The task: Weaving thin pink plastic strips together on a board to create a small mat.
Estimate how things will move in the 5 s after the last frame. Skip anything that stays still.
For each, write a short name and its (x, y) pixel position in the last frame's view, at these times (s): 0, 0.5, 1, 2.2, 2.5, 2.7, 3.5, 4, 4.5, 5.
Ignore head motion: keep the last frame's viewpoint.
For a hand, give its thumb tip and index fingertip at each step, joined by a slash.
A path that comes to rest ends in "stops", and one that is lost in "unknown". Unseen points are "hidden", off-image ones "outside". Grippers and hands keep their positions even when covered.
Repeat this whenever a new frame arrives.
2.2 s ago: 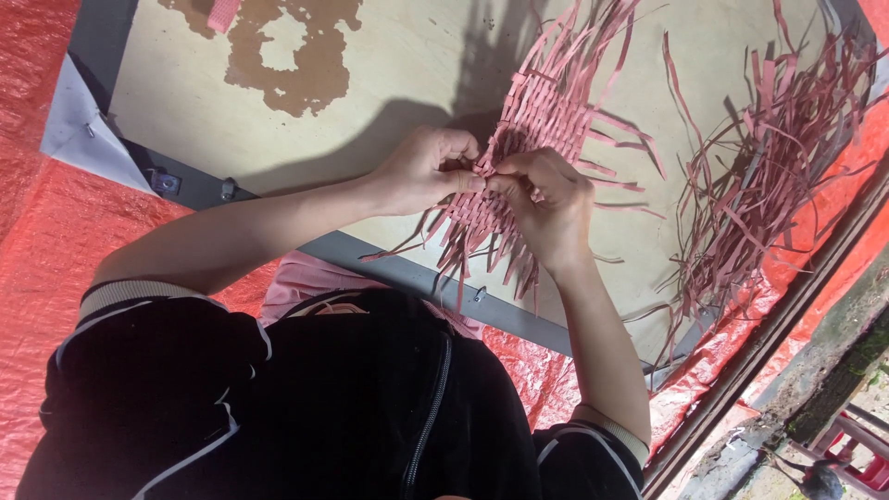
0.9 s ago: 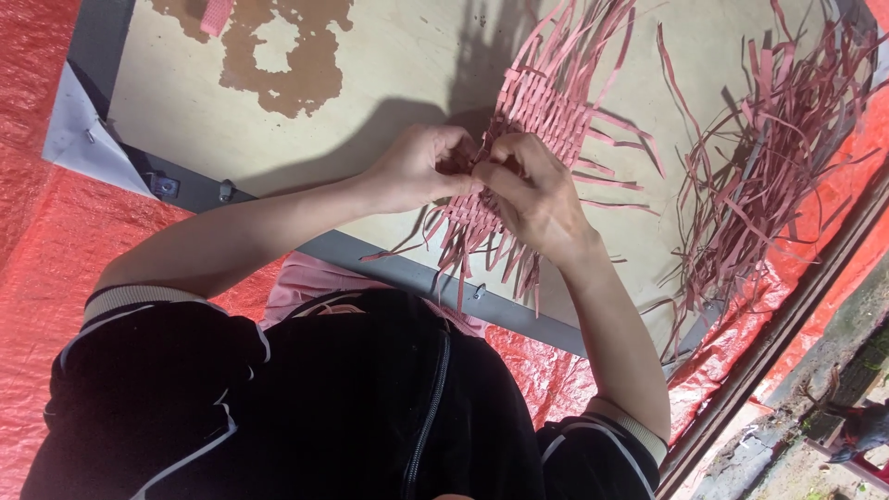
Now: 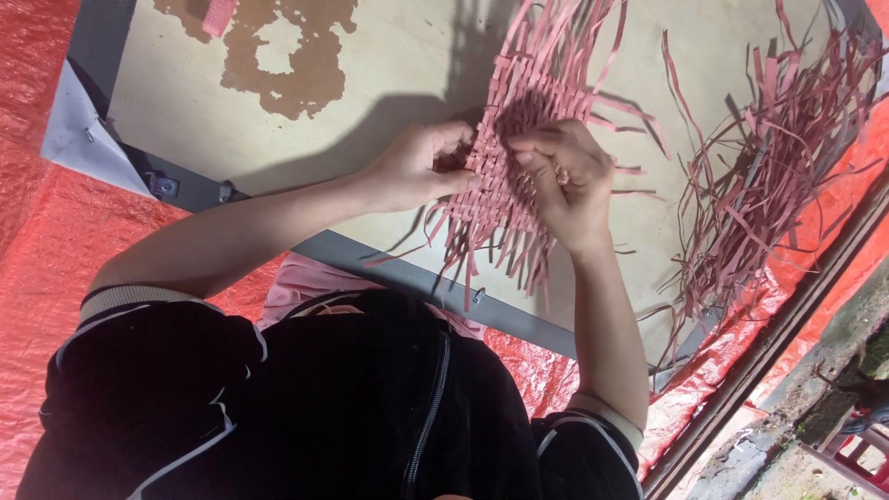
pink woven strip mat: (514, 147) (513, 150) (521, 151) (521, 147) (526, 152) stops
left hand: (473, 177)/(474, 152) (476, 156)/(473, 153) (479, 140)/(460, 138) (462, 141)/(457, 128) (470, 148)/(474, 142) (477, 151)/(486, 147) (490, 183)/(486, 151) (487, 181)/(490, 138) stops
right hand: (524, 145)/(511, 141) (493, 171)/(505, 152) (503, 168)/(500, 149) (498, 175)/(495, 148) (503, 167)/(501, 140) (495, 154)/(496, 137) (513, 160)/(510, 165) (509, 161)/(503, 167) (506, 167)/(508, 171) (522, 161)/(521, 162)

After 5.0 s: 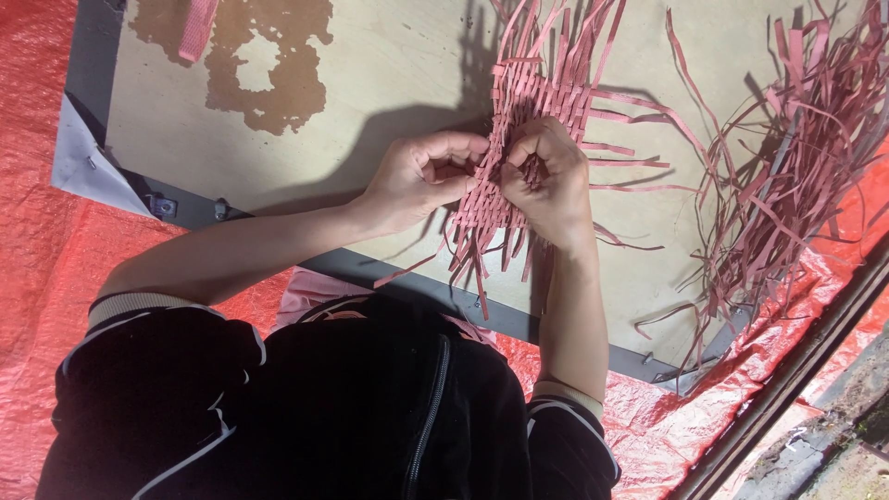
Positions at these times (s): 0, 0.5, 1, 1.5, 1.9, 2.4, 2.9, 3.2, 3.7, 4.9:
right hand: (513, 162)/(512, 164) (507, 167)/(495, 166) (501, 159)/(498, 162) (502, 163)/(497, 162) (504, 155)/(495, 157) (497, 160)/(500, 158) (497, 167)/(499, 167) (494, 168)/(499, 167) (508, 165)/(508, 171) (505, 165)/(514, 168)

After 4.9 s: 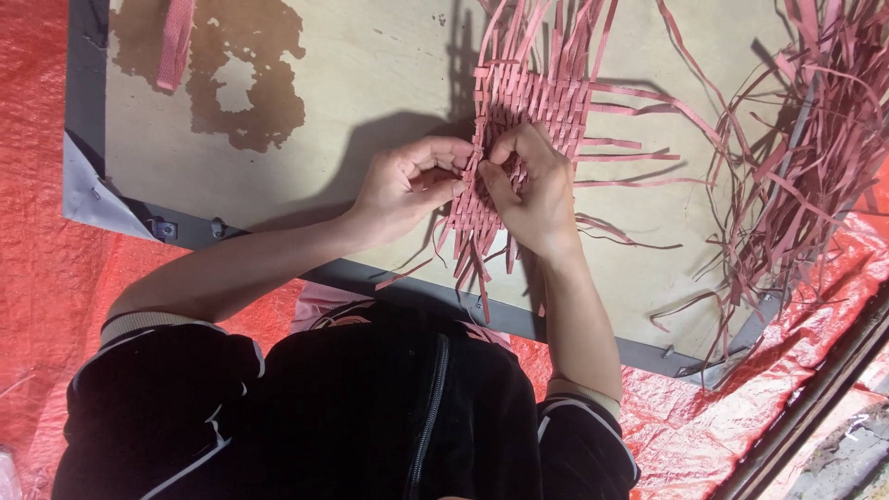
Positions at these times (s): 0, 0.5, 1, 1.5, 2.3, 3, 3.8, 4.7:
pink woven strip mat: (515, 153) (514, 149) (520, 136) (511, 144) (495, 147) stops
left hand: (466, 187)/(469, 147) (464, 176)/(467, 135) (462, 162)/(462, 122) (455, 155)/(453, 124) (427, 135)/(438, 126) (427, 143)/(424, 134) (423, 121)/(426, 120) (438, 188)/(434, 117)
right hand: (488, 163)/(496, 166) (474, 162)/(480, 156) (460, 183)/(471, 152) (449, 217)/(467, 153) (448, 191)/(453, 151) (426, 214)/(443, 145) (552, 165)/(531, 145) (566, 159)/(557, 151)

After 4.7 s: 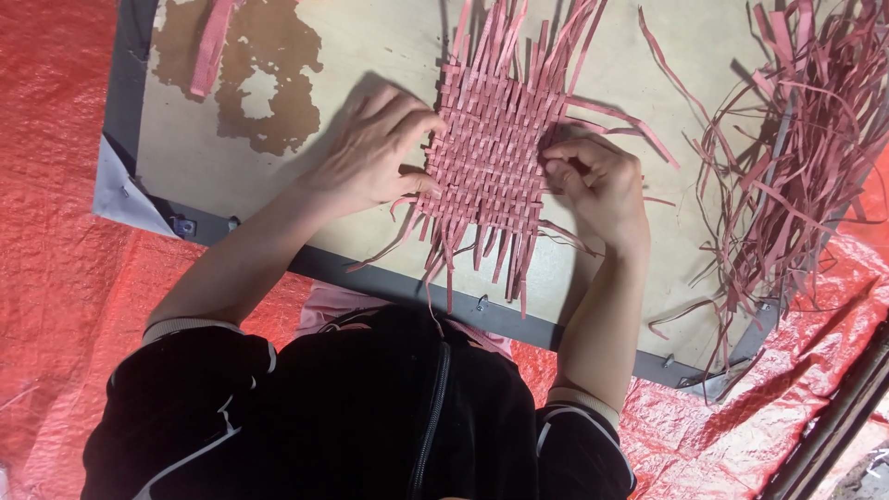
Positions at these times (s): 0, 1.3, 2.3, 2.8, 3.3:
left hand: (437, 192)/(434, 124) (438, 129)/(429, 131) (439, 143)/(449, 133) (450, 136)/(453, 131) (452, 141)/(454, 132)
right hand: (557, 163)/(548, 156) (560, 148)/(557, 149) (551, 150)/(551, 148) (557, 146)/(553, 144) (518, 164)/(522, 153)

